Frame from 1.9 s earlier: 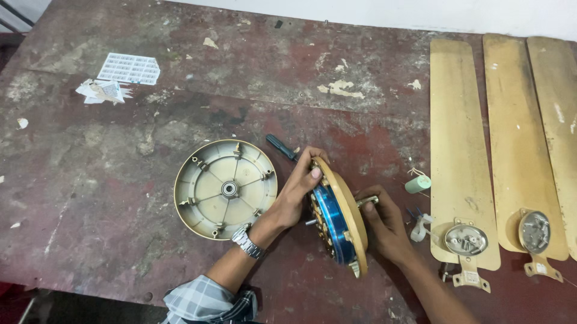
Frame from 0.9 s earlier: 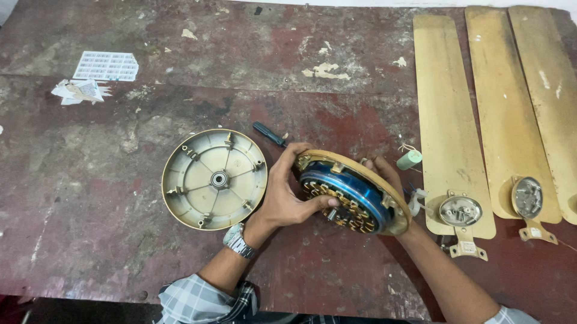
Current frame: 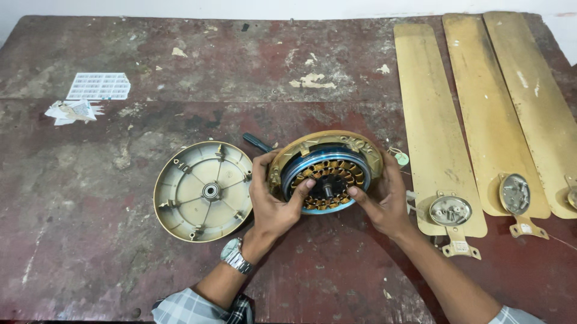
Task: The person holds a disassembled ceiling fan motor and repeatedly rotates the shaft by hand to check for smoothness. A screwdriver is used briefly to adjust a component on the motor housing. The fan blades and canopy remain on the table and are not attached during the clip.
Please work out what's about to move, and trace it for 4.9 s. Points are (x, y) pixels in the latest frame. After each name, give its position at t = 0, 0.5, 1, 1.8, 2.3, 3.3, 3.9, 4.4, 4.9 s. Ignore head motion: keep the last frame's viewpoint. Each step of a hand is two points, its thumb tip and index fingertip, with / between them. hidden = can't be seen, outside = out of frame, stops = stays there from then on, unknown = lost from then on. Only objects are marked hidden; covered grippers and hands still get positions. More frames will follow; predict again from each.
left hand: (312, 178)/(280, 154) (293, 175)/(284, 164) (306, 191)/(295, 175) (314, 199)/(302, 182) (314, 197)/(301, 180) (309, 195)/(298, 180) (306, 192)/(297, 178) (305, 192)/(294, 177) (298, 190)/(289, 173)
right hand: (349, 188)/(370, 144) (344, 177)/(370, 127) (346, 190)/(352, 185) (341, 189)/(353, 188) (346, 185)/(351, 198) (344, 186)/(352, 193) (344, 191)/(351, 187) (346, 183)/(348, 187) (341, 191)/(350, 190)

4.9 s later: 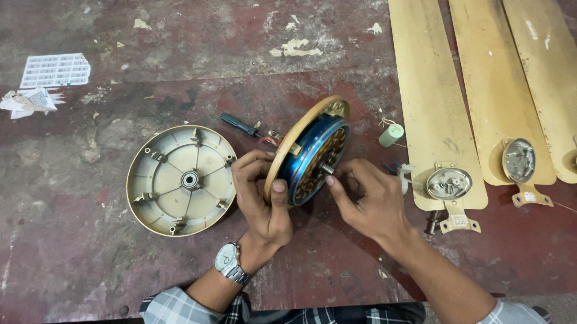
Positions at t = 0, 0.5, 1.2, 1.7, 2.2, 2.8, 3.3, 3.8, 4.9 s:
left hand: (280, 183)/(270, 162) (259, 172)/(252, 159) (274, 180)/(266, 166) (277, 178)/(268, 163) (285, 180)/(274, 165) (291, 184)/(278, 167) (294, 185)/(282, 166) (286, 185)/(276, 166) (291, 185)/(279, 165)

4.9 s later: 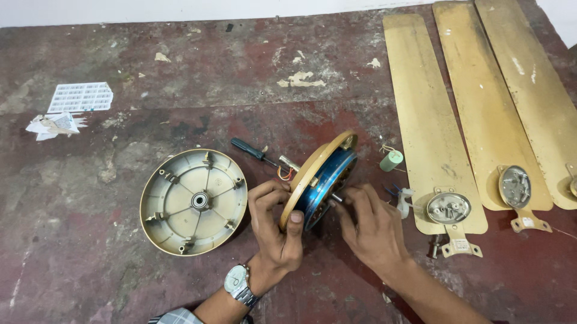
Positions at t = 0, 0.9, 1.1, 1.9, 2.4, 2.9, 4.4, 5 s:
left hand: (297, 211)/(286, 192) (301, 214)/(289, 194) (308, 217)/(293, 197) (307, 217)/(293, 198) (301, 215)/(291, 195) (302, 213)/(291, 195) (302, 213)/(291, 195) (296, 209)/(286, 189)
right hand: (338, 204)/(348, 196) (337, 200)/(346, 198) (344, 192)/(348, 207) (345, 196)/(349, 205) (340, 199)/(350, 199) (339, 197)/(349, 200) (341, 199)/(353, 193) (337, 205)/(349, 198)

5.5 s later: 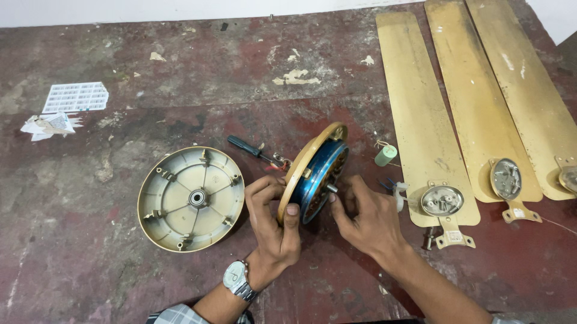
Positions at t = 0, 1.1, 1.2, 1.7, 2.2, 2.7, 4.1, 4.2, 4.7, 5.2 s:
ceiling fan motor with blue rotor and tan housing: (314, 174) (314, 175) (314, 175) (314, 174) (316, 176) (324, 179) (317, 177) stops
left hand: (292, 205)/(281, 185) (294, 206)/(282, 187) (293, 206)/(283, 186) (293, 205)/(281, 185) (298, 207)/(286, 188) (307, 213)/(293, 193) (298, 208)/(287, 188) stops

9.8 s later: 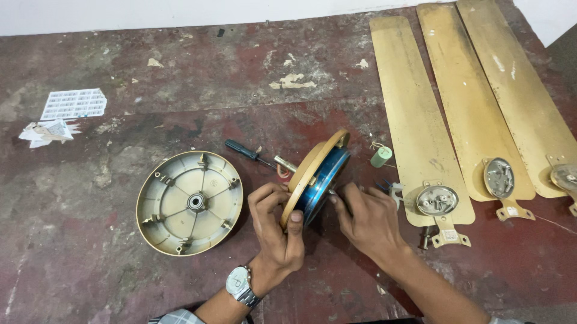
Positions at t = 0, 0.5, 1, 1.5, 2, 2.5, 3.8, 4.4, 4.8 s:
left hand: (296, 211)/(285, 192) (295, 211)/(283, 192) (296, 209)/(286, 191) (297, 210)/(287, 193) (294, 207)/(284, 189) (277, 186)/(272, 172) (276, 195)/(282, 179) (289, 212)/(281, 178) (290, 213)/(281, 178)
right hand: (332, 195)/(343, 197) (340, 189)/(343, 193) (338, 203)/(349, 198) (338, 201)/(347, 196) (338, 195)/(348, 198) (374, 173)/(376, 152) (377, 174)/(359, 168) stops

